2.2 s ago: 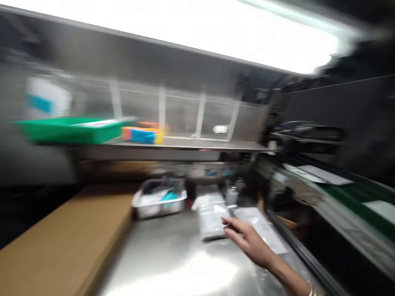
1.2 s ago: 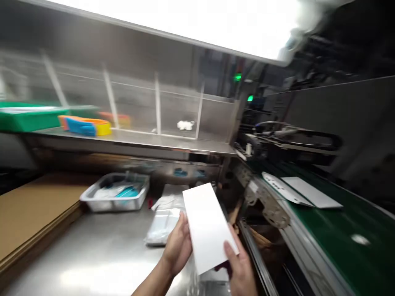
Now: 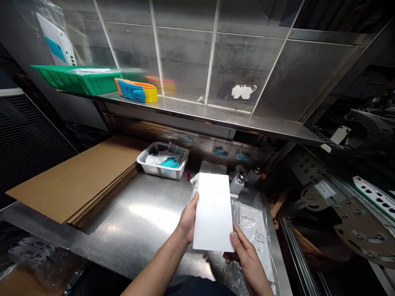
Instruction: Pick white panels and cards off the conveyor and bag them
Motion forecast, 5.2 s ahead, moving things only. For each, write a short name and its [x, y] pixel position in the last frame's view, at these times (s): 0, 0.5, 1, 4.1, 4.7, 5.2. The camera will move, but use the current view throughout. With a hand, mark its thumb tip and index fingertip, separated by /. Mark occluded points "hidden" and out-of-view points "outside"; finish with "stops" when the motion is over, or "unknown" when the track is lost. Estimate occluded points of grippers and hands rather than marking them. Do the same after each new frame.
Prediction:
white plastic panel: [214, 212] [247, 219] [242, 210] [181, 196] [170, 198] [161, 206]
left hand: [201, 193]/[222, 201] [251, 266]/[235, 209] [228, 219]/[225, 203] [168, 183]/[183, 183] [161, 189]/[176, 174] [154, 200]/[165, 193]

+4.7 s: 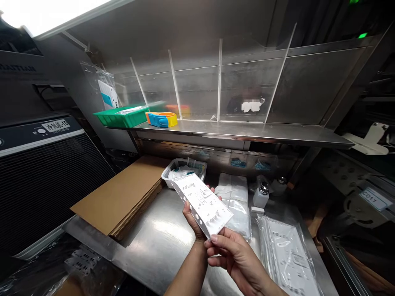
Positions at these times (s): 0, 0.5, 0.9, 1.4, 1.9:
white plastic panel: [202, 204] [191, 215] [194, 247] [214, 249] [210, 240]
left hand: [189, 200]/[200, 186] [182, 211]/[191, 205] [187, 242]/[197, 238] [209, 242]/[217, 246] [206, 237]/[213, 229]
right hand: [214, 236]/[210, 236] [231, 228]/[229, 228] [227, 222]/[229, 220] [228, 223]/[230, 227] [246, 195]/[246, 200]

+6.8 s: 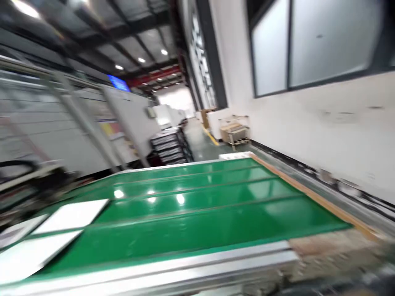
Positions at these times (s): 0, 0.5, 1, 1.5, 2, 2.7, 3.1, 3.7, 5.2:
white plastic panel: [34, 256] [34, 256] outside hidden hidden hidden hidden hidden hidden

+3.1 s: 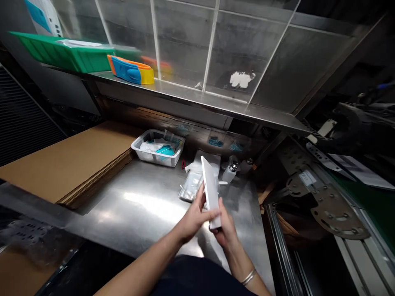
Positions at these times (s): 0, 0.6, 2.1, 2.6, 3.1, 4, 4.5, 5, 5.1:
white plastic panel: [210, 192] [216, 194] [203, 195] [180, 183] [174, 183] [160, 185] [165, 209] [182, 217] [184, 221]
left hand: [215, 207]/[206, 181] [219, 207]/[213, 188] unknown
right hand: [223, 199]/[211, 206] [229, 201]/[214, 198] [201, 229]/[201, 232] unknown

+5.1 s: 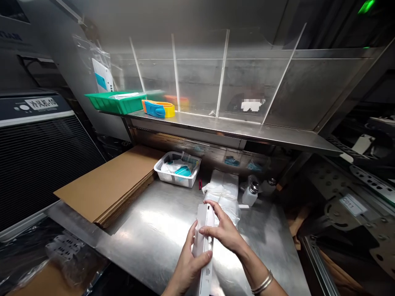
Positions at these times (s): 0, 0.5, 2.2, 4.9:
white plastic panel: [204, 248] [185, 255] [202, 235] hidden
clear plastic bag: hidden [218, 208] [227, 209] hidden
left hand: [208, 251]/[196, 223] [185, 246]/[191, 245] [198, 231]/[205, 224] unknown
right hand: [202, 231]/[206, 202] [219, 205]/[220, 207] [239, 192]/[238, 195] unknown

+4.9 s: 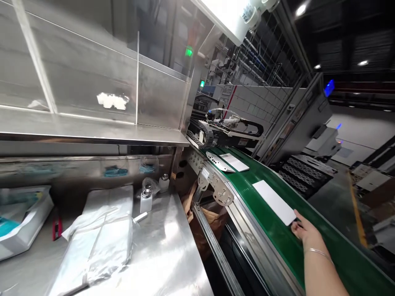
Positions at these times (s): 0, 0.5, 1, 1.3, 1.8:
white plastic panel: hidden [166, 220] [70, 287] [67, 280] [97, 270]

